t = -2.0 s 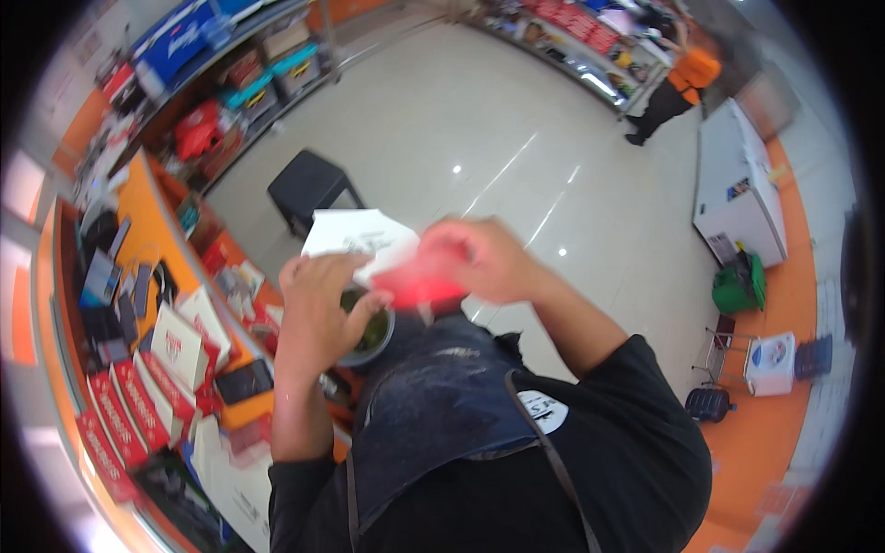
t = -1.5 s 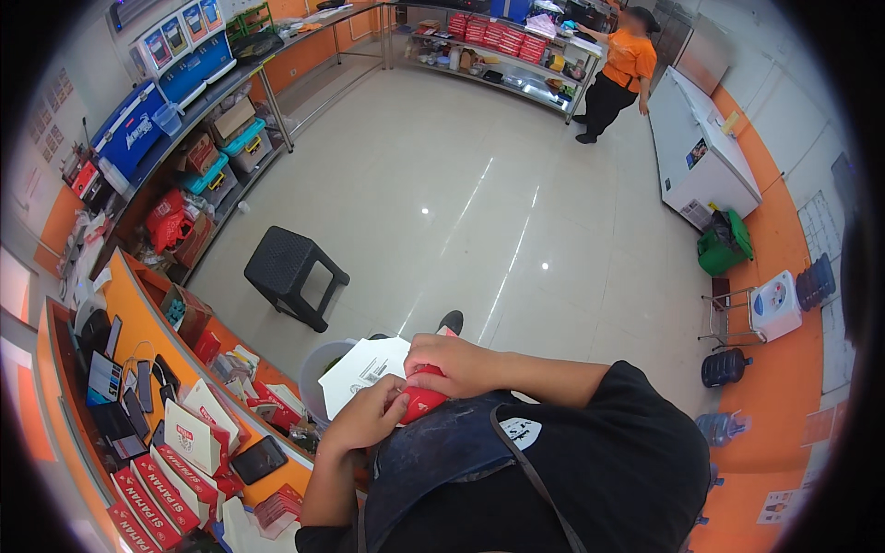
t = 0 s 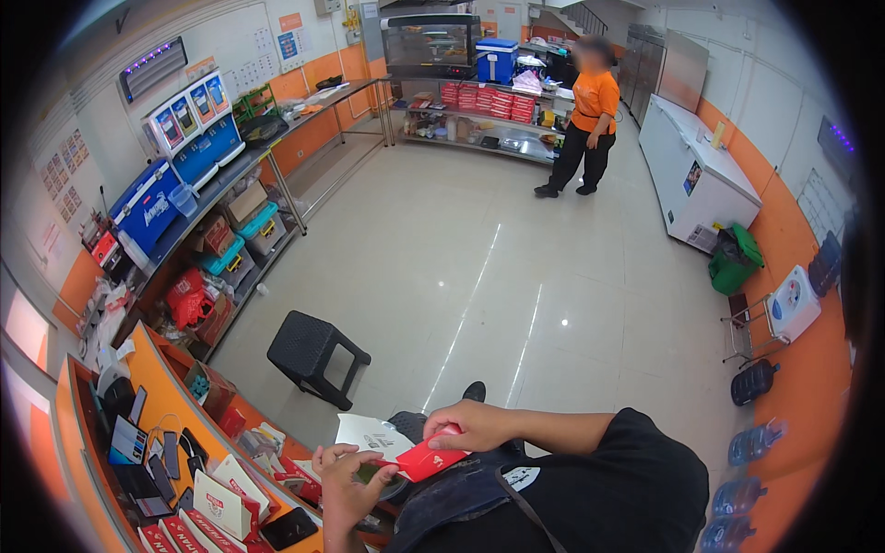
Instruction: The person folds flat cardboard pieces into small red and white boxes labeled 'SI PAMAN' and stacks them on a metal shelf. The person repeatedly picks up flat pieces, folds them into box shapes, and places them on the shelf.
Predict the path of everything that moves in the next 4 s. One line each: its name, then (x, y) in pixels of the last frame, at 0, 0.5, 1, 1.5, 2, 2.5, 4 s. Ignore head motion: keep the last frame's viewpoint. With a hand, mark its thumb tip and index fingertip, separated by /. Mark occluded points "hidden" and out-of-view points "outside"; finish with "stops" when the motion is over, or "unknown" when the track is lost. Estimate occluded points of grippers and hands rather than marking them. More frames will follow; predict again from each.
red and white SI PAMAN box: (398, 448) (388, 436) (397, 437) (396, 454) (362, 471) (367, 476) (338, 470)
left hand: (397, 472)/(379, 458) (402, 481)/(388, 469) (403, 475)/(397, 466) (368, 461)/(333, 450) (350, 491)/(351, 481) (346, 497)/(343, 487) (330, 495)/(328, 461)
right hand: (433, 448)/(428, 440) (407, 471)/(406, 465) (410, 472)/(407, 466) (405, 471)/(391, 449) (361, 457)/(342, 446) (325, 414)/(320, 441) (379, 457)/(344, 421)

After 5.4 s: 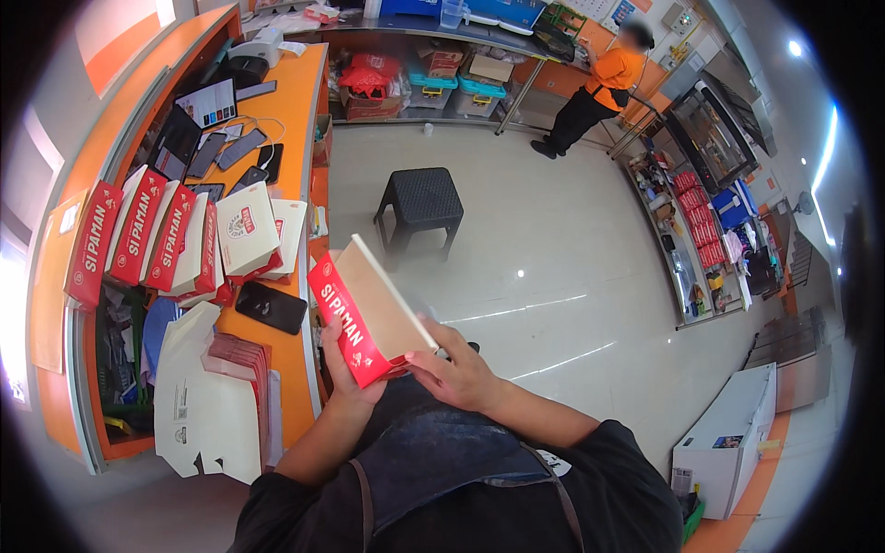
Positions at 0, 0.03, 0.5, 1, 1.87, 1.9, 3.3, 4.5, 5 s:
red and white SI PAMAN box: (369, 312) (365, 313) (354, 318) (359, 294) (361, 306) (363, 301) (327, 296) (242, 227) (242, 227)
red and white SI PAMAN box: (205, 398) (205, 398) (205, 398) (205, 398) (205, 398) (205, 398) (205, 398) (304, 367) (385, 355)
left hand: (331, 317)/(361, 293) (328, 318)/(359, 293) (316, 320)/(348, 294) (283, 311)/(307, 293) (307, 368)/(299, 342) (302, 367)/(296, 344) (321, 375)/(301, 353) (379, 458)/(361, 415) (378, 467)/(377, 391)
right hand: (413, 371)/(411, 349) (413, 372)/(410, 348) (407, 367)/(394, 325) (397, 339)/(415, 279) (433, 277)/(402, 285) (430, 276)/(400, 285) (347, 276)/(337, 259) (369, 355)/(342, 321) (437, 328)/(414, 338)

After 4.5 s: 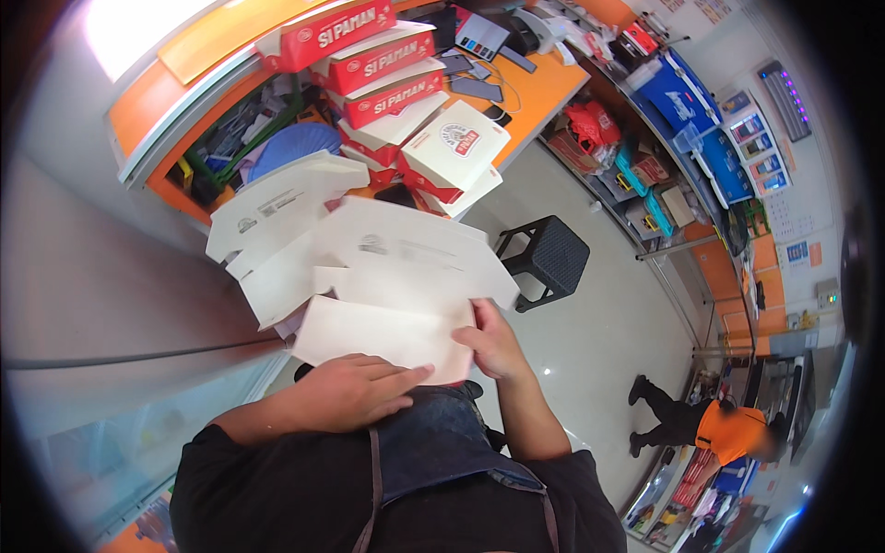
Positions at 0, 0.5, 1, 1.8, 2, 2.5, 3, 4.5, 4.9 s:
red and white SI PAMAN box: (398, 290) (456, 341) (473, 373) (444, 346) (442, 355) (448, 361) (446, 365) (464, 366) (470, 368)
left hand: (400, 412)/(425, 370) (385, 416)/(446, 363) (420, 393)/(433, 382) (452, 375)/(451, 374) (443, 379)/(454, 381) (456, 399)/(461, 394) (458, 407)/(462, 403) (462, 370)/(494, 360) (450, 384)/(478, 379)
right hand: (455, 331)/(456, 288) (508, 358)/(483, 348) (568, 370)/(557, 379) (496, 418)/(495, 403) (479, 401)/(488, 388) (487, 406)/(497, 399) (486, 412)/(493, 408) (485, 395)/(491, 391) (482, 388)/(494, 372)

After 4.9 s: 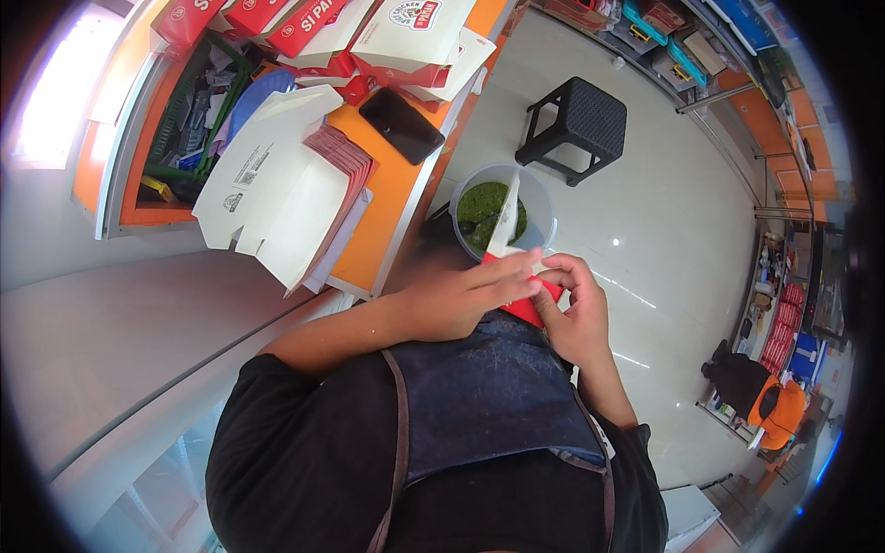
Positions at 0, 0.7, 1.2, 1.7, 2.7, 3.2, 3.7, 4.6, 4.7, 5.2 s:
red and white SI PAMAN box: (519, 263) (495, 250) (514, 269) (503, 290) (531, 167) (512, 158) (507, 164) (558, 205) (557, 203) (543, 213)
left hand: (492, 292)/(522, 279) (475, 225)/(474, 211) (468, 217)/(476, 217) (458, 249)/(495, 194) (440, 150)/(505, 145) (455, 152)/(513, 149) (486, 179)/(523, 176) (461, 175)/(469, 166) (459, 175)/(466, 163) (494, 200)/(477, 158)
right hand: (534, 287)/(544, 263) (510, 308)/(518, 256) (592, 253)/(566, 229) (555, 263)/(565, 204) (561, 260)/(584, 232) (528, 245)/(558, 222) (520, 249)/(563, 201) (628, 243)/(597, 219) (625, 239)/(593, 216) (609, 231)/(577, 210)

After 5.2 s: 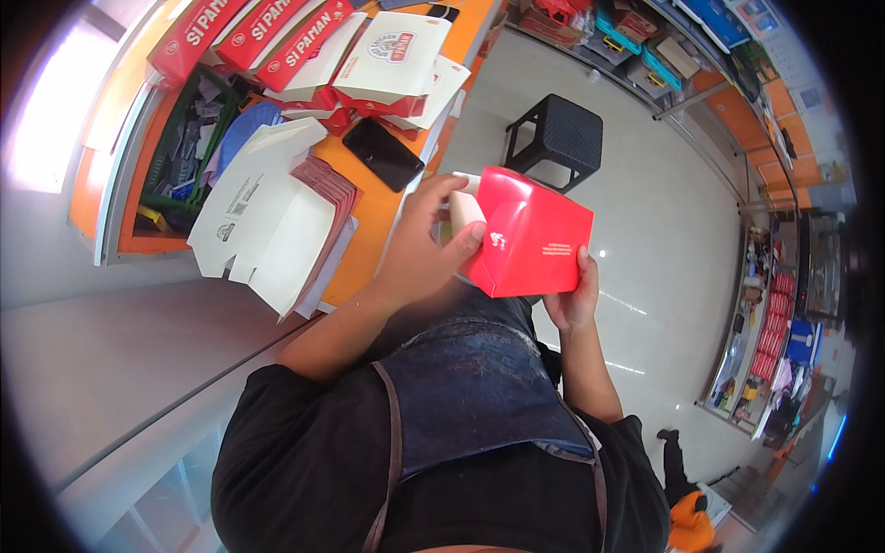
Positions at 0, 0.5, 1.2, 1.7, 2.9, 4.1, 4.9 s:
red and white SI PAMAN box: (390, 61) (390, 61) (390, 61) (390, 61) (390, 61) (571, 230) (660, 441)
red and white SI PAMAN box: (523, 232) (510, 212) (482, 190) (485, 194) (381, 36) (517, 294) (599, 454)
stack of folded red and white boxes: (436, 97) (436, 97) (436, 97) (436, 97) (400, 101) (563, 216) (628, 370)
left hand: (474, 223)/(458, 184) (465, 212)/(459, 184) (455, 239)/(421, 177) (448, 250)/(423, 195) (384, 39)/(350, 19) (534, 317)/(516, 233) (692, 377)/(661, 394)
right hand: (588, 245)/(556, 227) (569, 231)/(546, 208) (541, 209)/(522, 186) (543, 212)/(529, 185) (443, 93)/(437, 102) (589, 262)/(595, 261) (629, 423)/(655, 401)

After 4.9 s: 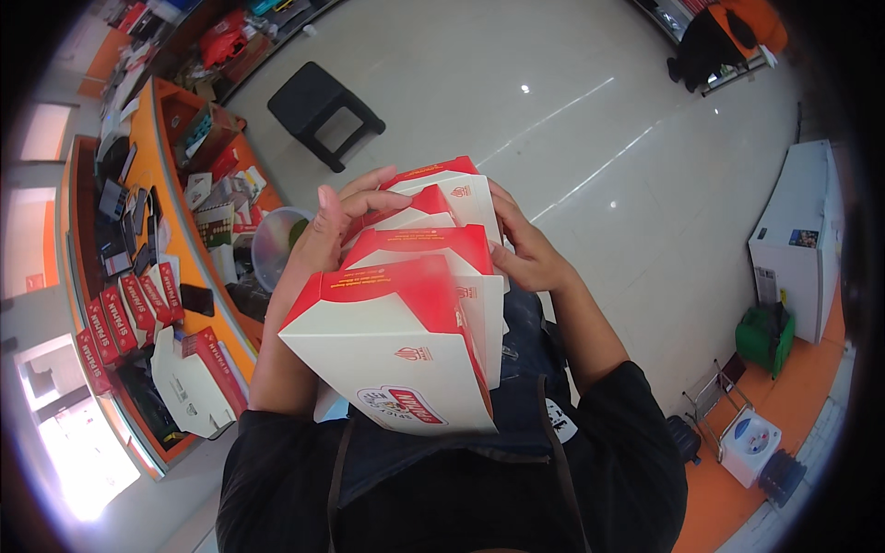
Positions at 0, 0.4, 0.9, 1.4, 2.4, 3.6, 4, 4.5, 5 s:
red and white SI PAMAN box: (436, 260) (576, 202) (569, 33) outside outside outside outside outside outside
red and white SI PAMAN box: (394, 346) (497, 296) (516, 76) outside outside outside outside outside outside
stack of folded red and white boxes: (436, 200) (526, 164) (536, 41) outside outside outside outside outside outside
left hand: (315, 184)/(403, 206) (387, 143)/(468, 131) (475, 39)/(515, 60) outside outside outside stops
right hand: (484, 246)/(475, 192) (610, 210)/(587, 159) (618, 54)/(580, 48) outside outside outside outside outside outside

